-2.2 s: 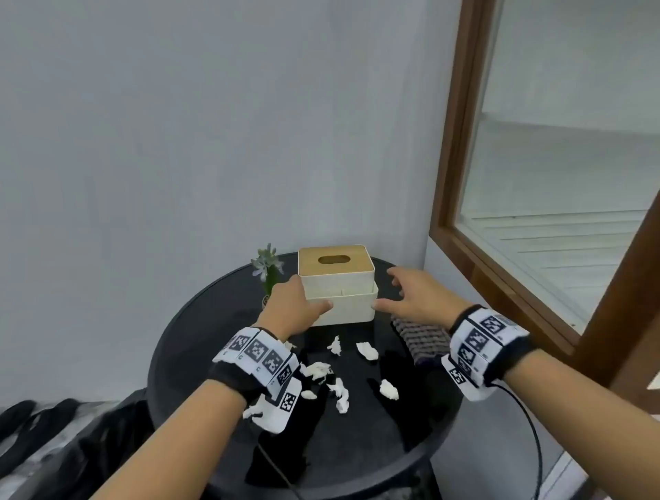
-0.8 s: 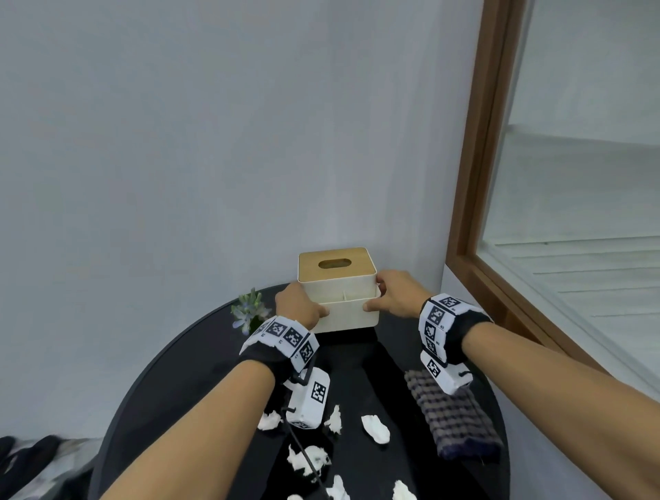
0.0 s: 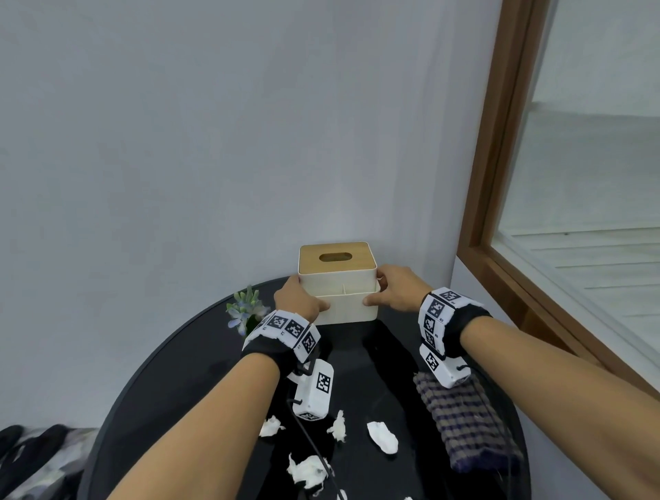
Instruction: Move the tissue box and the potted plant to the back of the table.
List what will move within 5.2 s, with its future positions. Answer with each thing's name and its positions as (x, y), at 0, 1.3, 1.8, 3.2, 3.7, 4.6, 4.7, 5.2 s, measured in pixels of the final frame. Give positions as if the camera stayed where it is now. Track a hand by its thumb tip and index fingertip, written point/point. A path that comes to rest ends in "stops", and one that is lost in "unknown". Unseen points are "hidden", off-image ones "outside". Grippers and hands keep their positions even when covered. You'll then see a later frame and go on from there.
small potted plant: (246, 313) (246, 313) (246, 313) (270, 275) (271, 272) (272, 272) (272, 271) (272, 279)
left hand: (329, 303)/(303, 285) (279, 404)/(249, 367) (273, 384)/(248, 351) (286, 307)/(273, 296) (288, 306)/(273, 290) (291, 305)/(275, 292) (288, 307)/(270, 291) (271, 311)/(248, 290)
right hand: (364, 302)/(370, 282) (317, 397)/(336, 343) (312, 388)/(330, 340) (317, 302)/(326, 261) (318, 301)/(326, 262) (317, 302)/(325, 262) (318, 303)/(326, 262) (325, 308)/(331, 264)

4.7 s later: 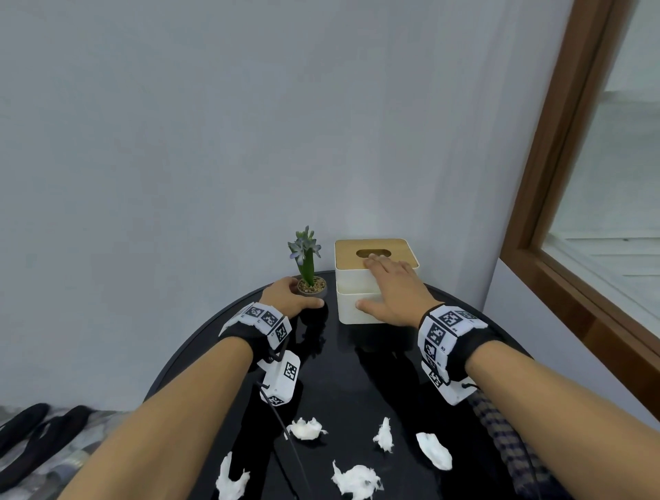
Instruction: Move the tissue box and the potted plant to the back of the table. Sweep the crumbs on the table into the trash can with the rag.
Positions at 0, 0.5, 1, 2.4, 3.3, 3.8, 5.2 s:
checkered grey rag: (510, 445) (510, 445) (510, 445) (516, 467) outside (433, 474) (299, 476)
crumpled white paper scrap: (384, 435) (384, 435) (384, 435) (384, 435) (354, 455) (355, 458) hidden
crumpled white paper scrap: (434, 450) (434, 450) (434, 450) (434, 450) (364, 476) (364, 478) hidden
crumpled white paper scrap: (357, 480) (357, 480) (357, 480) (357, 480) (357, 480) (357, 480) outside
left hand: (324, 303)/(303, 286) (311, 306)/(284, 284) (327, 441)/(296, 370) outside outside outside outside
right hand: (358, 300)/(365, 258) (370, 306)/(375, 259) (434, 488)/(439, 386) (524, 490)/(517, 487) (424, 499)/(398, 487) outside/(437, 474) (327, 467)/(312, 456)

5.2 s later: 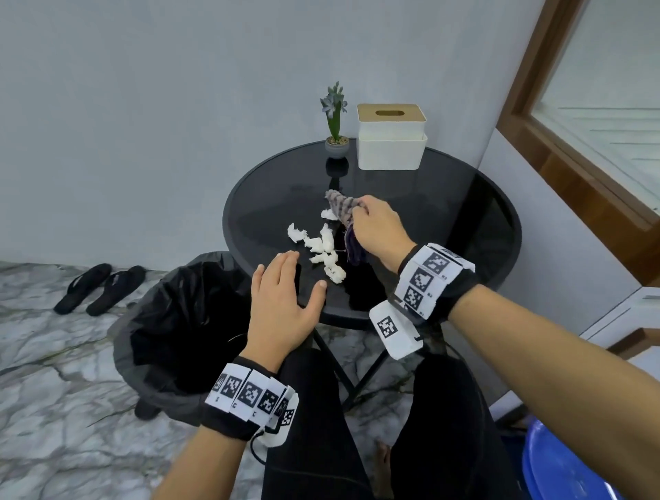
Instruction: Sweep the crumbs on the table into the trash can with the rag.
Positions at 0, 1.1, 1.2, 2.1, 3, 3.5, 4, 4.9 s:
checkered grey rag: (344, 211) (305, 228) (307, 232) (323, 235) (344, 244) (351, 262) (332, 253) (299, 230)
crumpled white paper scrap: (322, 243) (319, 249) (320, 253) (316, 254) (300, 249) (300, 249) (297, 250) (265, 236)
left hand: (321, 282)/(297, 254) (299, 272)/(280, 245) (299, 273)/(280, 245) (297, 274)/(276, 244) (293, 276)/(269, 245) (293, 278)/(272, 247) (291, 277)/(273, 248) (251, 268)/(231, 243)
right hand: (361, 206)/(349, 210) (320, 224)/(314, 232) (323, 227)/(315, 235) (336, 253)/(339, 247) (353, 261)/(365, 269) (344, 286)/(349, 249) (314, 276)/(334, 244) (278, 257)/(296, 231)

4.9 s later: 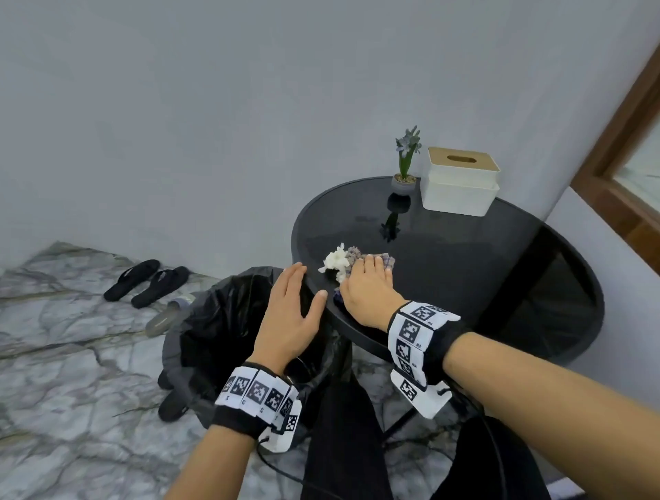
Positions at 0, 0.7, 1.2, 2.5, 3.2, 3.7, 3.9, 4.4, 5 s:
checkered grey rag: (369, 262) (301, 239) (269, 228) (317, 272) (328, 257) (351, 236) (366, 240) (365, 251) (286, 254)
crumpled white paper scrap: (336, 262) (277, 260) (270, 381) stops
left hand: (323, 292)/(304, 264) (266, 284)/(248, 265) (257, 291)/(240, 273) (277, 279)/(263, 262) (301, 263)/(295, 247) (305, 263)/(297, 247) (305, 262)/(299, 249) (304, 264)/(297, 248) (256, 270)/(246, 260)
right hand: (346, 285)/(364, 262) (285, 269)/(297, 240) (276, 226)/(281, 230) (317, 257)/(323, 270) (330, 283)/(329, 269) (342, 253)/(344, 236) (362, 256)/(362, 238) (370, 272)/(369, 266) (296, 254)/(297, 251)

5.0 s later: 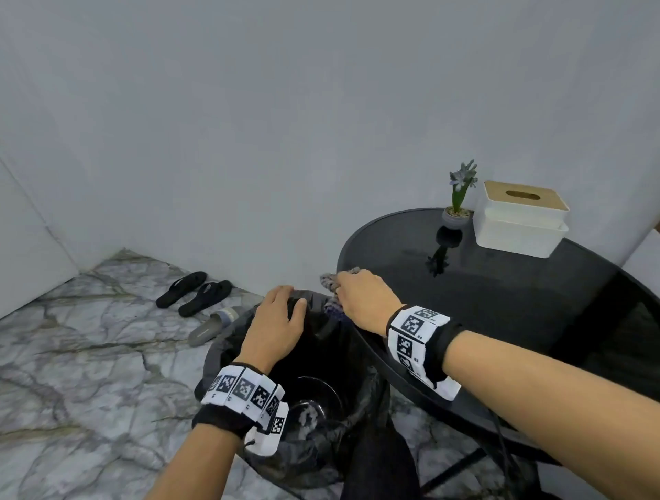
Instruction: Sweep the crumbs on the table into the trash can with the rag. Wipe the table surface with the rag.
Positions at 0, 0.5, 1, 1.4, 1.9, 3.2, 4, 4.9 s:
checkered grey rag: (333, 287) (362, 292) (376, 269) (451, 280) (533, 298) (612, 323) (570, 349) (539, 369)
left hand: (302, 300)/(292, 288) (307, 299)/(299, 287) (349, 286)/(341, 270) (363, 294)/(352, 273) (394, 303)/(379, 277) (455, 330)/(441, 300) (458, 332)/(443, 304) (456, 322)/(443, 303)
right hand: (343, 288)/(344, 284) (370, 279)/(368, 280) (365, 292)/(373, 270) (436, 300)/(445, 282) (515, 317)/(524, 297) (595, 343)/(594, 330) (560, 372)/(561, 345) (511, 401)/(514, 370)

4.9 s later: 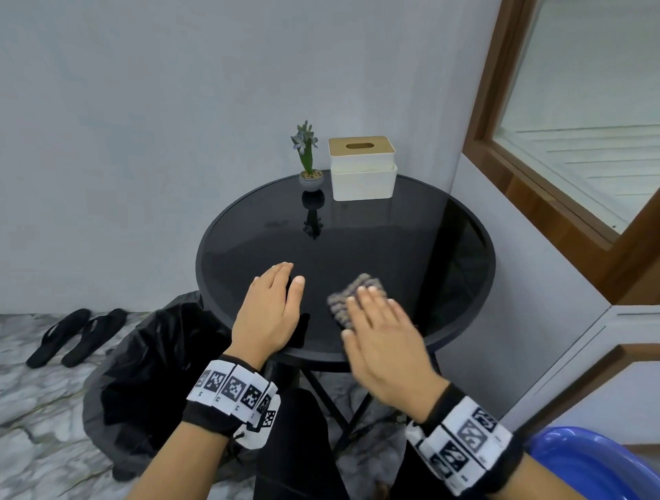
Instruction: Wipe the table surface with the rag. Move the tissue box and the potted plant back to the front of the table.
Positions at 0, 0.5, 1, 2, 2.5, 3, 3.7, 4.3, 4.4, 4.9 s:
checkered grey rag: (353, 296) (392, 297) (442, 242) (446, 237) (445, 238) (446, 237) (460, 228) stops
left hand: (298, 278)/(292, 264) (295, 279)/(288, 264) (303, 284)/(293, 265) (307, 285)/(297, 264) (306, 286)/(295, 265) (316, 279)/(299, 252) (350, 226)/(328, 196) (353, 189)/(335, 182) (351, 187)/(330, 182) (355, 179)/(344, 176)
right hand: (346, 329)/(354, 302) (403, 330)/(396, 299) (442, 261)/(444, 240) (439, 246)/(453, 227) (438, 247)/(453, 228) (426, 250)/(441, 229) (390, 235)/(406, 204) (390, 178)/(403, 169) (388, 179)/(402, 170) (374, 179)/(390, 176)

